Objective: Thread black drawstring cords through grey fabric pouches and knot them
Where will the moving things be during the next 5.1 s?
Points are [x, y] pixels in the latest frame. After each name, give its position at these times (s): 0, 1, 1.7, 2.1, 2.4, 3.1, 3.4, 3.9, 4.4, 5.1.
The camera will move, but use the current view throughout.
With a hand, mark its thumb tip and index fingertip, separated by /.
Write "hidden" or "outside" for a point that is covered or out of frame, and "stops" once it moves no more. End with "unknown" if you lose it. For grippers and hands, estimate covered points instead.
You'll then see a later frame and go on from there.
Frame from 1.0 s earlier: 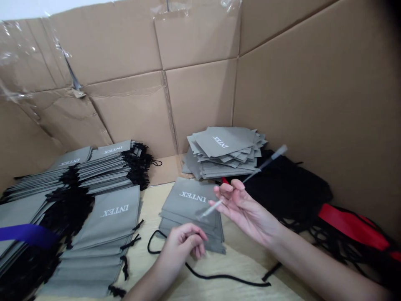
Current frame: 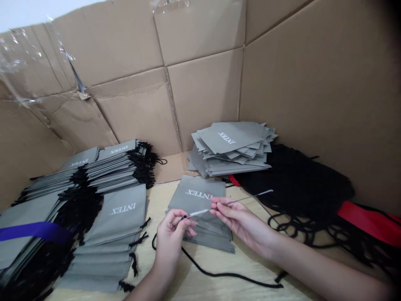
long metal threading needle: [232, 202] [232, 205] [241, 232] [249, 253] [256, 272] [244, 189] [224, 191] [229, 194] [241, 206] [258, 216]
grey INTEX fabric pouch: [197, 197] [197, 197] [197, 197] [197, 197] [197, 197] [197, 197] [197, 197] [197, 197] [181, 204] [178, 207]
black drawstring cord: [206, 273] [212, 276] [189, 244] [189, 256] [200, 283] [282, 296] [264, 273] [265, 273] [260, 288] [269, 281]
left hand: [190, 216]/[187, 217] [180, 206]/[179, 216] [186, 212]/[183, 222] [190, 212]/[187, 223] [211, 231]/[204, 239] [201, 232]/[198, 225] [204, 238]/[196, 229] [201, 232]/[205, 227] [202, 229]/[208, 225] [196, 232]/[206, 229]
right hand: [216, 205]/[214, 200] [213, 209]/[210, 204] [197, 256]/[186, 228] [201, 261]/[183, 238] [200, 287]/[198, 273] [246, 185]/[236, 189] [219, 217]/[217, 220] [219, 224]/[220, 229] [216, 239]/[209, 238] [218, 227]/[223, 226]

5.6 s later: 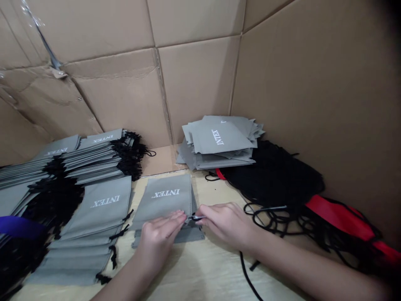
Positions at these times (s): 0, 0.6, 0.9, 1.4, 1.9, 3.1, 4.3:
long metal threading needle: [241, 213] [242, 219] [241, 211] [241, 214] [241, 213] [244, 214] [225, 224]
grey INTEX fabric pouch: [164, 198] [163, 203] [164, 201] [161, 204] [163, 205] [169, 209] [156, 219]
black drawstring cord: [244, 270] [244, 269] [238, 261] [241, 260] [227, 251] [223, 254] [198, 254]
left hand: [183, 222]/[188, 220] [180, 222]/[187, 217] [181, 221]/[186, 213] [183, 221]/[188, 216] [175, 214]/[181, 217] [180, 216]/[180, 229] [185, 229]/[181, 231]
right hand: [199, 218]/[202, 220] [195, 225]/[196, 218] [202, 213]/[203, 217] [200, 217]/[198, 219] [202, 218]/[196, 214] [204, 219]/[195, 214] [208, 229]/[200, 236]

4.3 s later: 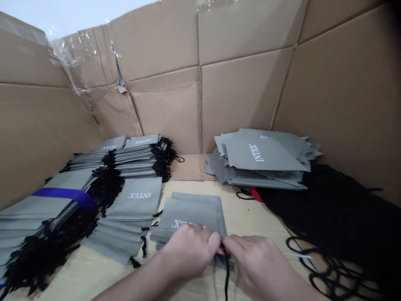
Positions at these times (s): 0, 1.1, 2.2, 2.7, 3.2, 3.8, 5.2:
long metal threading needle: [262, 253] [220, 212] [226, 218] [218, 216] [218, 219] [215, 213] hidden
grey INTEX fabric pouch: [187, 224] [205, 201] [212, 205] [205, 211] stops
black drawstring cord: [227, 276] [248, 266] [273, 273] [269, 277] [273, 274] [272, 269] [274, 268]
left hand: [212, 244]/[208, 245] [176, 197]/[174, 200] [180, 204]/[178, 209] [174, 189]/[174, 191] [179, 192]/[178, 200] [178, 190]/[176, 195] [183, 197]/[180, 199]
right hand: [240, 252]/[230, 257] [244, 216]/[233, 211] [244, 216]/[248, 222] [234, 219]/[240, 226] stops

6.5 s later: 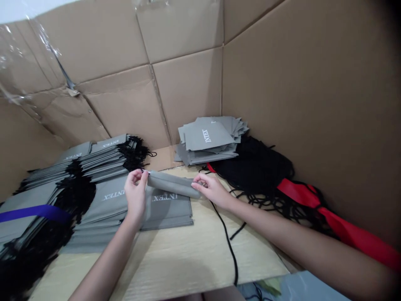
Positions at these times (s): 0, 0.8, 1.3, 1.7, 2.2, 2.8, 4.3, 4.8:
long metal threading needle: hidden hidden [182, 176] [180, 179] [179, 184] [181, 186] [182, 191] [188, 194]
grey INTEX fabric pouch: [173, 184] [176, 178] [180, 182] [178, 184] [177, 188] [176, 189] [177, 191] [173, 194]
black drawstring cord: [224, 226] [221, 215] [218, 206] [224, 218] [225, 217] [226, 219] [229, 218] [229, 221]
black drawstring cord: [239, 230] [239, 230] [253, 235] [210, 209] [181, 203] [94, 209] [95, 213] [107, 206]
left hand: [148, 172]/[142, 172] [213, 215]/[213, 216] [253, 251]/[249, 256] [152, 187]/[146, 193] [84, 179]/[82, 185] [140, 178]/[140, 176] [122, 181]/[119, 186] [166, 201]/[159, 208]
right hand: [192, 185]/[194, 186] [195, 180]/[197, 182] [195, 181]/[198, 183] [194, 184]/[196, 185] [194, 186]/[196, 187] [193, 187]/[195, 188] [192, 190]/[196, 193] [193, 195]/[194, 193]

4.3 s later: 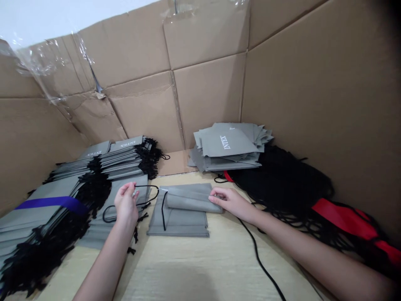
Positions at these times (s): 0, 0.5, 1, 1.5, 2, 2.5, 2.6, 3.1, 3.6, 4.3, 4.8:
long metal threading needle: [197, 198] [204, 202] [203, 200] [203, 197] [207, 197] [232, 183] [233, 183] [234, 179] [234, 180] [237, 180] [238, 192]
grey INTEX fabric pouch: [192, 198] [188, 200] [190, 201] [191, 202] [191, 202] [177, 197] [175, 198] [170, 196] [170, 195] [170, 192] [170, 200]
black drawstring cord: [252, 236] [252, 239] [251, 227] [244, 221] [241, 218] [221, 211] [220, 206] [211, 209] [210, 207] [209, 199] [230, 218]
black drawstring cord: [112, 211] [124, 206] [124, 206] [124, 206] [124, 206] [114, 213] [113, 214] [140, 213] [141, 213] [136, 200] [134, 215]
left hand: [137, 181]/[134, 186] [180, 207]/[172, 214] [178, 206]/[168, 217] [177, 205]/[163, 214] [171, 200]/[161, 213] [159, 192]/[151, 203] [157, 192]/[149, 203] [151, 196]/[153, 196] [144, 197]/[139, 203] [133, 195]/[129, 201] [197, 222]/[195, 204]
right hand: [209, 198]/[213, 203] [210, 204]/[210, 202] [230, 188]/[219, 186] [234, 186]/[221, 187] [239, 182]/[229, 186] [255, 172]/[251, 178] [258, 172]/[254, 178] [263, 170]/[259, 175] [262, 172]/[260, 175] [260, 172]/[258, 177] [229, 185]/[219, 182]

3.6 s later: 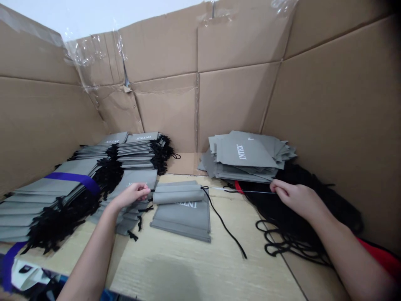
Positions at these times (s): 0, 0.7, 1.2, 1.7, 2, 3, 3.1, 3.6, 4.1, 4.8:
long metal threading needle: [244, 191] [248, 192] [248, 205] [248, 205] [248, 205] [244, 208] [245, 208] [243, 209] [243, 208] [237, 211]
grey INTEX fabric pouch: [178, 193] [178, 191] [177, 198] [177, 200] [177, 200] [175, 199] [175, 199] [175, 200] [176, 200] [180, 203]
black drawstring cord: [216, 213] [216, 205] [237, 228] [264, 263] [262, 257] [203, 212] [203, 212] [257, 256] [230, 258] [231, 255]
black drawstring cord: [148, 205] [145, 192] [143, 205] [143, 205] [143, 205] [143, 205] [143, 205] [143, 205] [143, 205] [217, 218]
left hand: [153, 190]/[147, 195] [143, 187]/[138, 191] [201, 224]/[201, 207] [201, 215]/[203, 215] [201, 216]/[202, 216] [189, 211]/[191, 212] [188, 212]/[192, 212] [189, 212]/[190, 214] [195, 215]/[195, 215] [192, 218]/[192, 225]
right hand: [278, 189]/[275, 192] [276, 189]/[272, 194] [240, 195]/[230, 190] [210, 211]/[208, 214] [209, 210]/[212, 217] [211, 211]/[205, 214] [209, 214]/[206, 213] [206, 222]/[207, 223] [207, 213]/[206, 216] [220, 200]/[227, 216]

